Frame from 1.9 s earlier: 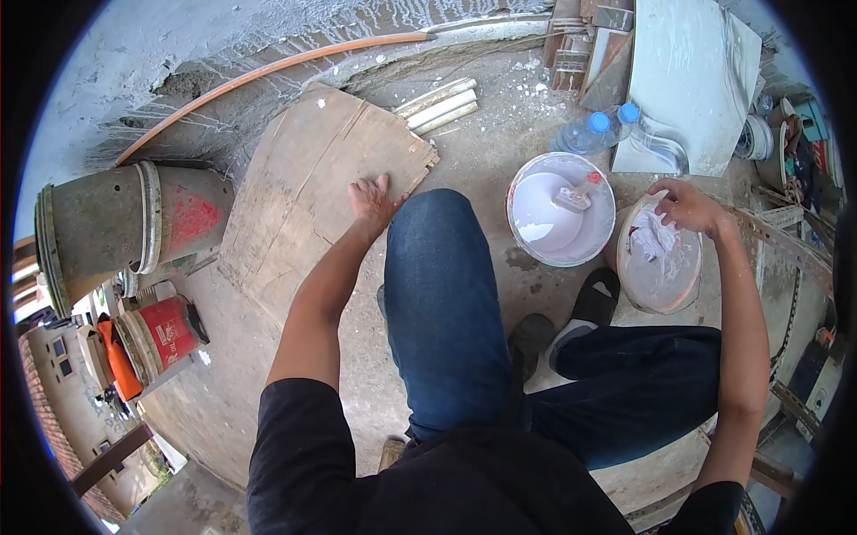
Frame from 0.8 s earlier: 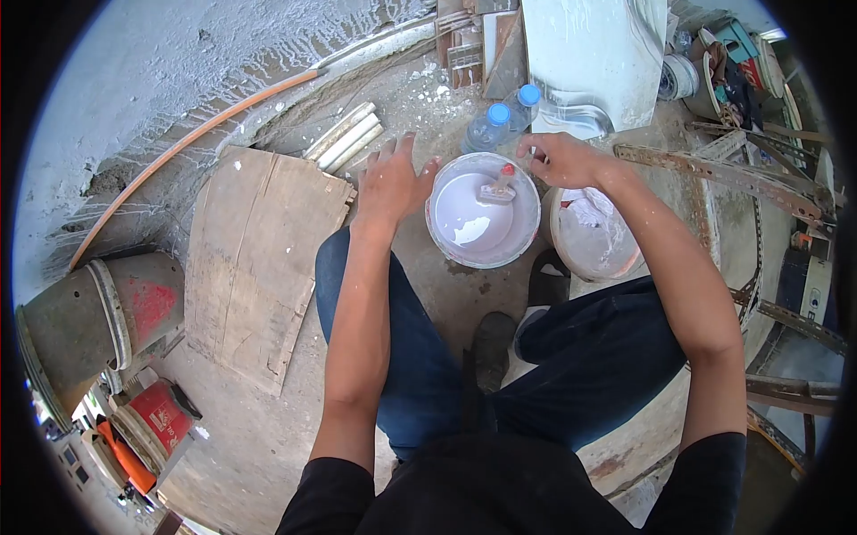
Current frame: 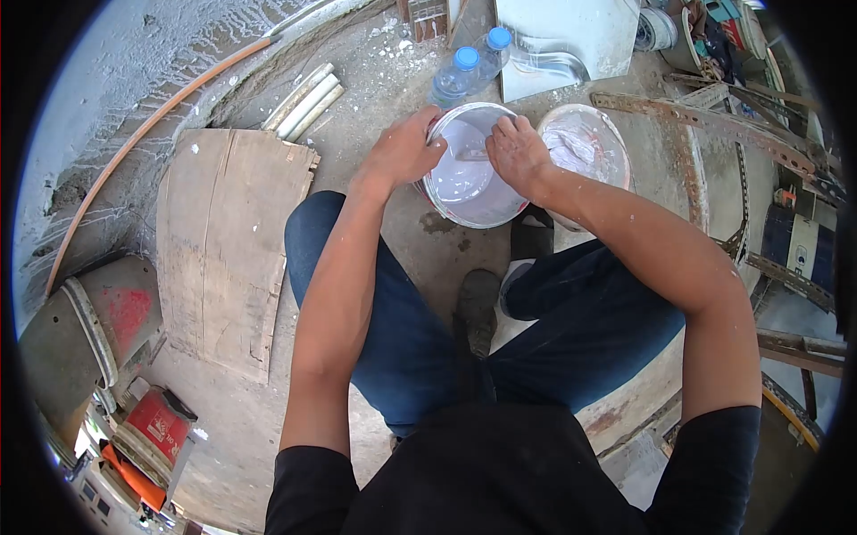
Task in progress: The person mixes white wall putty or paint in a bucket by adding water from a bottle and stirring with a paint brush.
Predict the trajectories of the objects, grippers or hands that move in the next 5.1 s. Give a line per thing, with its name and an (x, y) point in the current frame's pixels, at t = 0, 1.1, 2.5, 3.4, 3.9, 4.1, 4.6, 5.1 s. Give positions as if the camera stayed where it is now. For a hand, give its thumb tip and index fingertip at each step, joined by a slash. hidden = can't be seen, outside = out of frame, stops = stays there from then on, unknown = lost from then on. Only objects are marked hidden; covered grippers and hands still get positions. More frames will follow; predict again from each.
paint brush with red-tipped handle: (477, 151) (458, 176) (455, 186) (465, 184) (450, 166) (451, 195) (470, 146) (447, 190)
right hand: (512, 157)/(504, 145) (482, 188)/(484, 186) (476, 184)/(477, 182) (486, 182)/(488, 180) (468, 176)/(465, 170) (472, 200)/(471, 194) (493, 146)/(493, 145) (469, 196)/(469, 190)

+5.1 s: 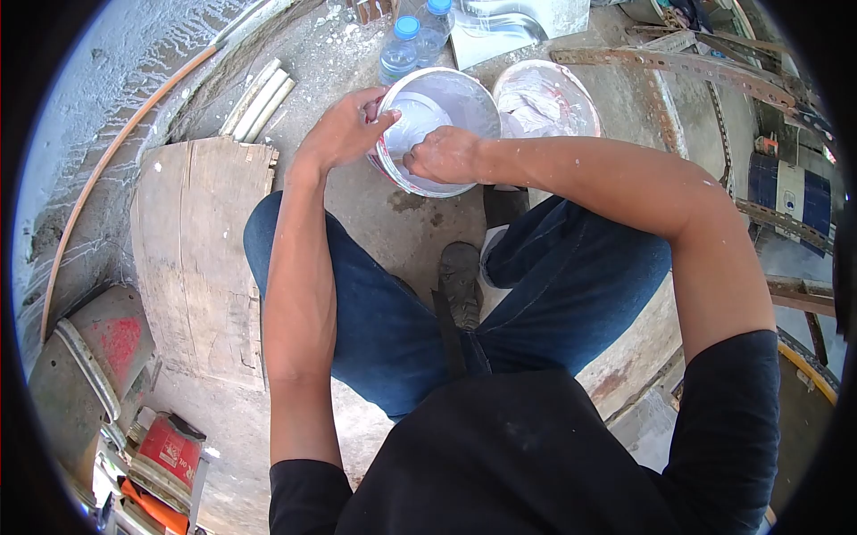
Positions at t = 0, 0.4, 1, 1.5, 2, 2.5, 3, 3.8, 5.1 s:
white paint bucket: (437, 132) (439, 136) (439, 134) (439, 135) (437, 133) (439, 136) (438, 134) (435, 136) (387, 104)
paint brush with red-tipped handle: (406, 163) (432, 130) (406, 163) (418, 111) (405, 163) (420, 108) (405, 162) (406, 115) (421, 107)
left hand: (397, 114)/(394, 98) (400, 119)/(398, 99) (397, 119)/(396, 96) (399, 120)/(398, 102) (399, 117)/(398, 100) (399, 120)/(399, 98) (401, 119)/(399, 98) (388, 120)/(386, 95) (336, 95)/(331, 68)
right hand: (429, 166)/(429, 160) (448, 126)/(451, 124) (429, 169)/(431, 166) (445, 112)/(442, 110) (430, 166)/(431, 163) (446, 113)/(442, 111) (430, 166)/(431, 161) (434, 116)/(433, 112) (463, 105)/(456, 94)

